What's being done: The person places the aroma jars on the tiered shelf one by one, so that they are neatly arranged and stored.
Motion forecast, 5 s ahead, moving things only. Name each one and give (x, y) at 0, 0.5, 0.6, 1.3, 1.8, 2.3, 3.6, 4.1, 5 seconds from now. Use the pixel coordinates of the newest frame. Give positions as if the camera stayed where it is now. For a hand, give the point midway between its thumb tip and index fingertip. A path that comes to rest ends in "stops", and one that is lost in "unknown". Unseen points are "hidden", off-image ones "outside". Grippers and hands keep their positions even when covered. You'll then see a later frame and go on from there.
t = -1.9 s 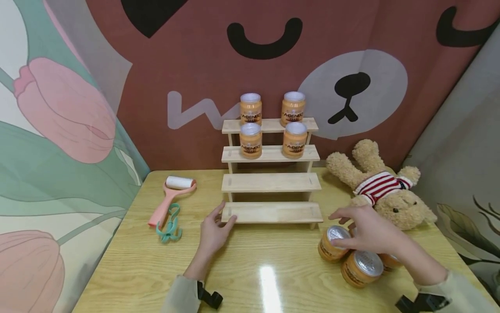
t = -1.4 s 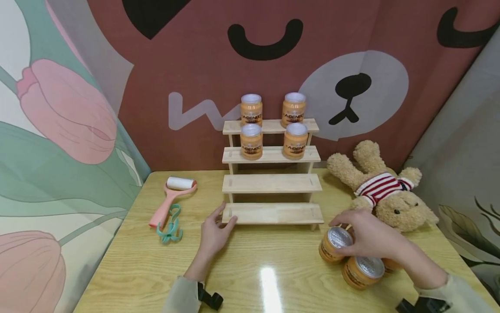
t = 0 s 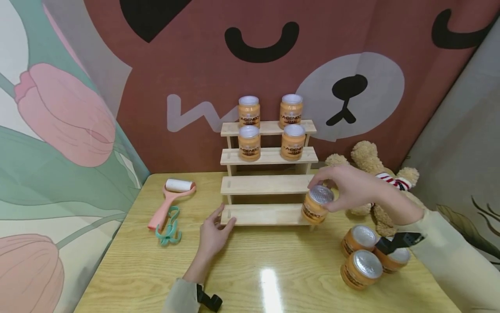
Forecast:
orange aroma jar with silver lid: (316, 204) (291, 185) (285, 182) (260, 174) (251, 174) stops
right hand: (318, 198) (291, 178) (286, 175) (257, 170) (248, 170) (249, 171) (258, 171) (257, 169) (320, 156)

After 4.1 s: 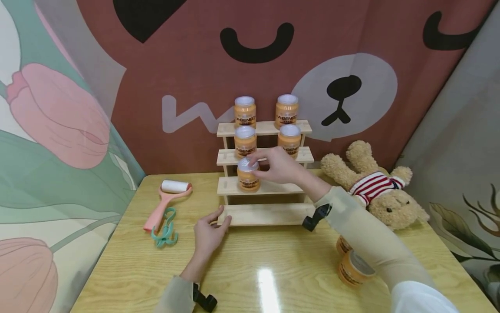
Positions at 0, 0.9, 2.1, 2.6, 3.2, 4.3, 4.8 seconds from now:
orange aroma jar with silver lid: (344, 245) (344, 245) (344, 245) (350, 241) (344, 234) (320, 193) (309, 180)
right hand: (253, 169) (315, 156) (354, 221) (359, 235) (356, 229) (329, 185) (319, 172)

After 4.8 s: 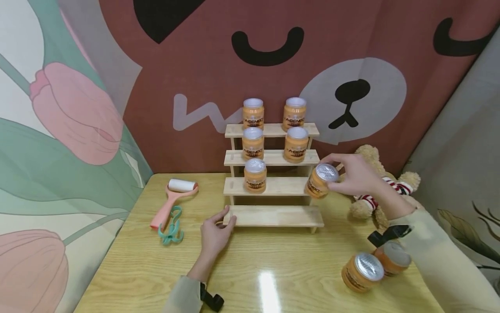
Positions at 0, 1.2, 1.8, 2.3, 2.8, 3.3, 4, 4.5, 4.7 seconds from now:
orange aroma jar with silver lid: (322, 181) (299, 175) stops
right hand: (326, 174) (304, 164) (303, 162) (302, 167) (302, 168) (304, 168) (346, 192) (364, 227) (362, 238)

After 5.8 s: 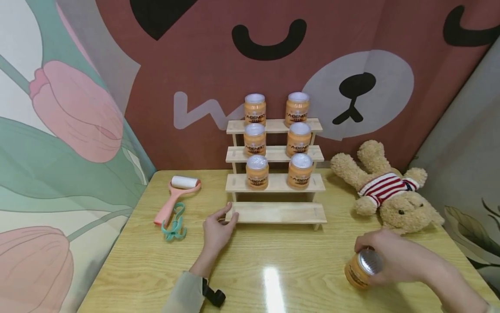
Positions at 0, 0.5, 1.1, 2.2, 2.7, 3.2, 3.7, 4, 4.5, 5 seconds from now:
orange aroma jar with silver lid: (363, 269) (357, 257) (338, 231) (295, 212) (273, 205) (265, 205) (258, 205) stops
right hand: (362, 270) (354, 257) (335, 232) (294, 210) (273, 205) (262, 203) (254, 202) stops

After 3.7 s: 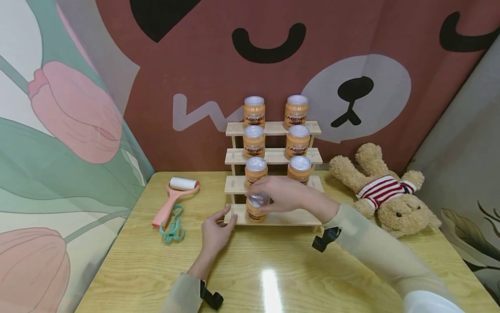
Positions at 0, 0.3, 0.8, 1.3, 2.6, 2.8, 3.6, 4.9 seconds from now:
right hand: (253, 204) (251, 205) (252, 207) (253, 205) (289, 192) (304, 193) (344, 198) (386, 241)

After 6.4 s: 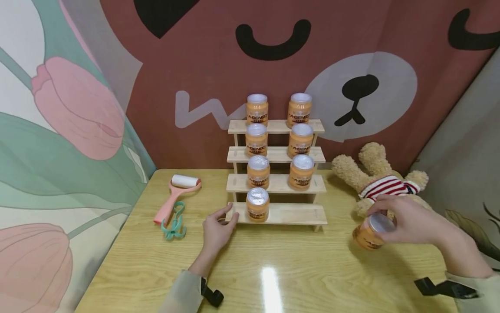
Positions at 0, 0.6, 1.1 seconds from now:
orange aroma jar with silver lid: (373, 231) (337, 209) (316, 206)
right hand: (371, 228) (337, 204) (317, 198)

